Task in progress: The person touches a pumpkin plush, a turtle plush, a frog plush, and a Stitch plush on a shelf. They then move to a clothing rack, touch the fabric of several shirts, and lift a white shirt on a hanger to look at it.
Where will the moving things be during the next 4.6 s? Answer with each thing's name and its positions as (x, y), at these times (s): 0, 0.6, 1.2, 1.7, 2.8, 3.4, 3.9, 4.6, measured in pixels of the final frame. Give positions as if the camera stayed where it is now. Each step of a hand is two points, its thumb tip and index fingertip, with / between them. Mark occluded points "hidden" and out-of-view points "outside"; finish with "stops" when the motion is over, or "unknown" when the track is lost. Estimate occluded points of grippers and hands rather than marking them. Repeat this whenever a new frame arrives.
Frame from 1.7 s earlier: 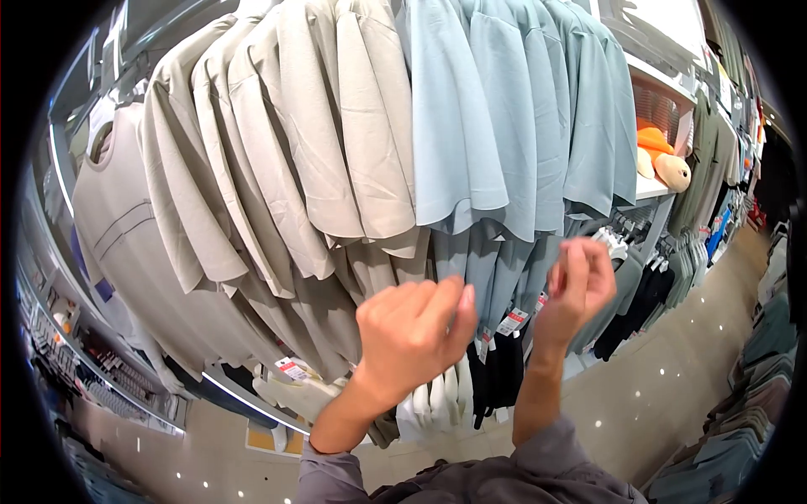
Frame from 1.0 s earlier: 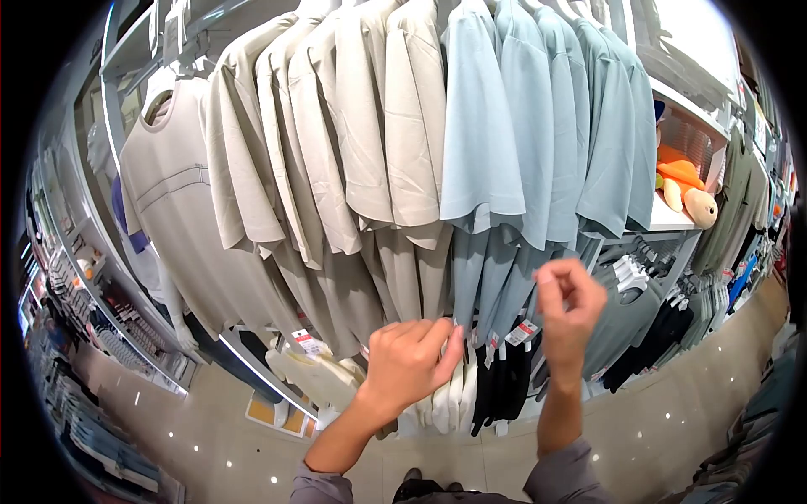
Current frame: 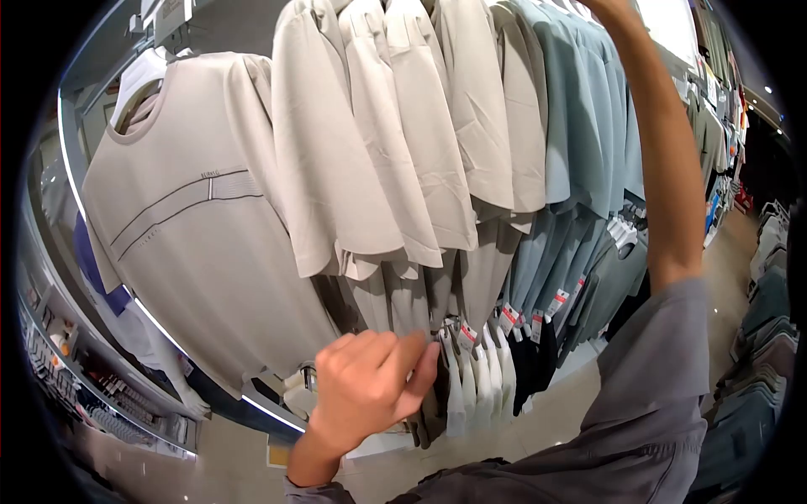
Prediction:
left hand: (420, 347)/(416, 345) (370, 376)/(370, 378) (439, 490)/(436, 493) (434, 493)/(430, 495) outside stops
right hand: outside (563, 330)/(563, 331) (515, 466)/(515, 466) (521, 467)/(520, 469) (458, 491)/(463, 493) stops

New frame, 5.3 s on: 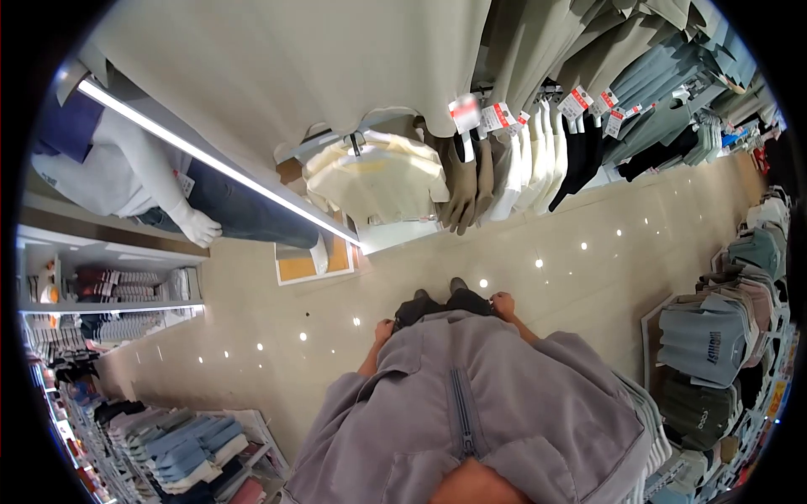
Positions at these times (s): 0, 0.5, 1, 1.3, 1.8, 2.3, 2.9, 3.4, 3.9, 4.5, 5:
brown T-shirt on a white hanger: (484, 181) (484, 181) (484, 181) (484, 181) (484, 181) (484, 181) (484, 181) (484, 181) (467, 194) (468, 199) (475, 201)
left hand: (394, 319)/(393, 320) (394, 325)/(393, 326) (410, 339)/(408, 339) (409, 345)/(407, 343) (405, 348)/(403, 348) (403, 347)/(401, 347) (417, 310)/(417, 312) (421, 287)/(419, 289) (400, 282)/(400, 285) (396, 292)/(395, 294) (405, 300)/(406, 302)
right hand: (489, 296)/(488, 299) (485, 312)/(486, 314) (500, 320)/(500, 322) (498, 328)/(498, 329) (494, 331)/(495, 333) (495, 332)/(496, 332) (502, 221)/(502, 223) (467, 151)/(473, 151) (463, 142)/(469, 138) (469, 158)/(475, 154) (478, 173)/(488, 156)

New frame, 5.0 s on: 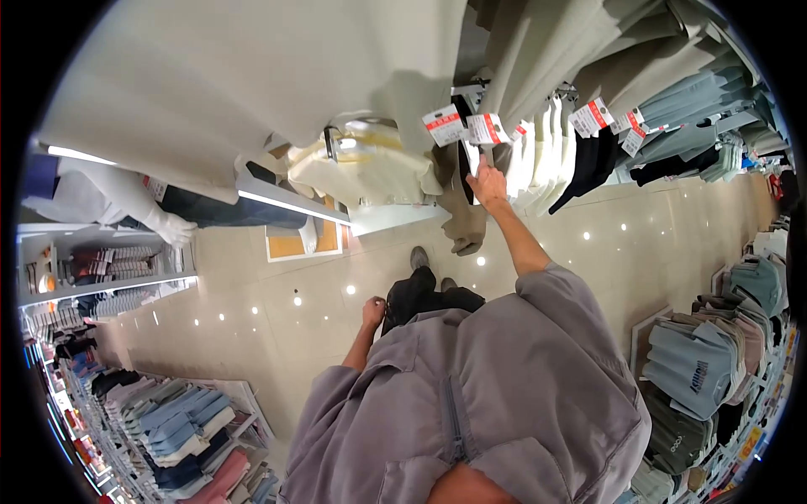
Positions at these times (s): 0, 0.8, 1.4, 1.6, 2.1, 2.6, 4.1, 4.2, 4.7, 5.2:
brown T-shirt on a white hanger: (464, 205) (530, 277) (526, 303) (502, 307) (467, 302) (471, 294) (464, 309) (466, 313) (464, 306) (465, 277)
left hand: (383, 300)/(384, 301) (521, 238)/(528, 218) (547, 244)/(548, 206) (503, 224)/(495, 181) (441, 186)/(420, 126) (455, 181)/(434, 131) (478, 193)/(471, 147) (483, 197)/(474, 153) (482, 212)/(465, 172) (471, 248)/(471, 233)
right hand: (469, 177)/(483, 158) (550, 252)/(551, 225) (559, 255)/(569, 221) (579, 233)/(586, 208) (574, 226)/(583, 183) (570, 205)/(581, 172) (540, 224)/(548, 165) (510, 228)/(511, 167) (489, 220)/(489, 173) (478, 250)/(484, 236)

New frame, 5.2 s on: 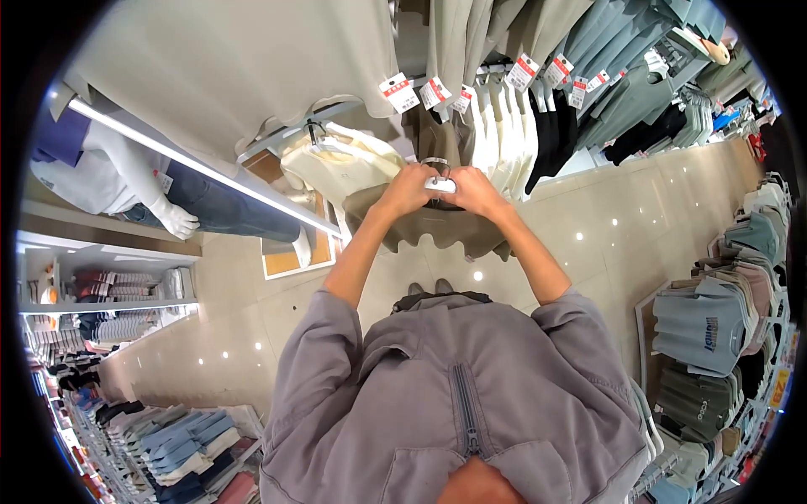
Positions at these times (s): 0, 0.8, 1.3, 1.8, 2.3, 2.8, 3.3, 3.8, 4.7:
brown T-shirt on a white hanger: (438, 224) (465, 243) (469, 235) (456, 209) (454, 204) (447, 200) (439, 184) (438, 173) (437, 181)
left hand: (438, 194)/(436, 182) (465, 209)/(471, 194) (469, 194)/(478, 176) (428, 203)/(433, 186) (386, 269)/(389, 264) (367, 329)/(369, 331) (369, 311)/(372, 310) (416, 136)/(415, 130) (414, 119)/(411, 111)
right hand: (444, 195)/(448, 183) (487, 221)/(491, 208) (485, 208)/(494, 199) (474, 190)/(487, 184) (471, 184)/(484, 179) (448, 153)/(459, 145) (430, 130)/(440, 130) (422, 110)/(423, 105) (418, 118)/(424, 108)

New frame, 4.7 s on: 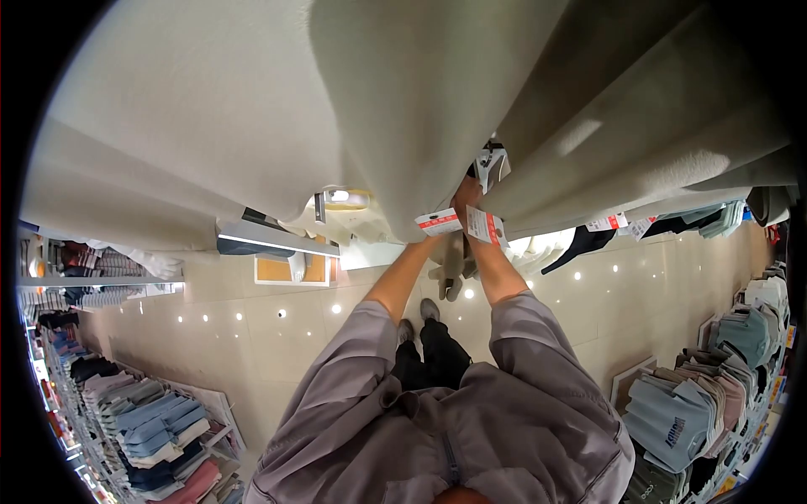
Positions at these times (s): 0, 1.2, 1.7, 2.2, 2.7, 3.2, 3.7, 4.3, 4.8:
brown T-shirt on a white hanger: (454, 258) (466, 240) stops
left hand: (446, 194)/(446, 180) (429, 327)/(434, 322) (433, 340)/(436, 338) (484, 351)/(484, 347) (489, 351)/(489, 347) (491, 347)/(491, 344) (492, 348)/(492, 344) (493, 345)/(493, 341) (492, 334)/(492, 328)
right hand: (452, 190)/(461, 177) (442, 345)/(440, 343) (476, 351)/(475, 350) (522, 351)/(521, 350) (524, 354)/(523, 352) (527, 352)/(524, 352) (527, 351)/(525, 350) (526, 346)/(524, 344) (526, 337)/(525, 334)

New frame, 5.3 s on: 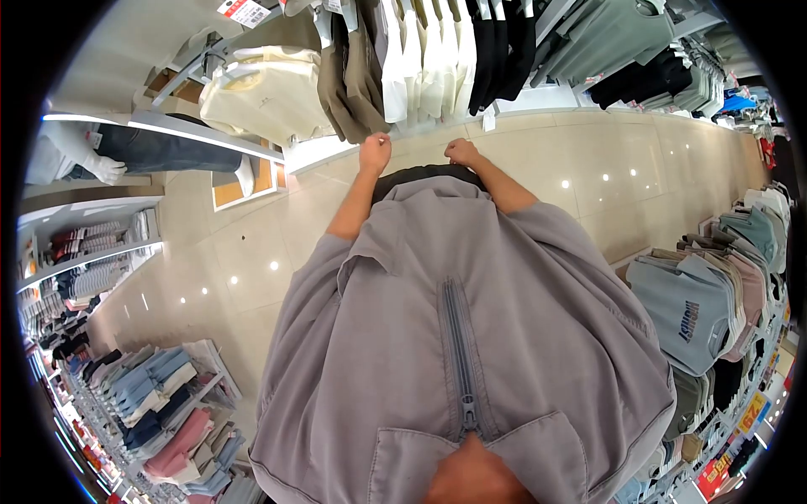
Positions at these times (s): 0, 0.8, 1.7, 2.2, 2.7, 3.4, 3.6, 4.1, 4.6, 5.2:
white T-shirt on a white hanger: (393, 72) (393, 72) (393, 72) (393, 72) (396, 74) (398, 69) (400, 76) (432, 101) (450, 91) (368, 81)
left hand: (386, 140)/(387, 138) (380, 141)/(382, 139) (381, 164)/(384, 161) (380, 164)/(383, 162) (368, 167)/(370, 165) (370, 179)/(372, 177) (375, 165)/(376, 162) (405, 72)/(401, 49) (450, 36)/(446, 20) (344, 25)/(331, 16)
right hand: (445, 153)/(447, 155) (443, 152)/(441, 153) (442, 164)/(442, 167) (415, 69)/(419, 72) (375, 11)/(396, 12) (381, 8)/(401, 7) (396, 30)/(416, 32) (436, 71)/(451, 71) (462, 37)/(478, 32) (470, 14)/(469, 16)

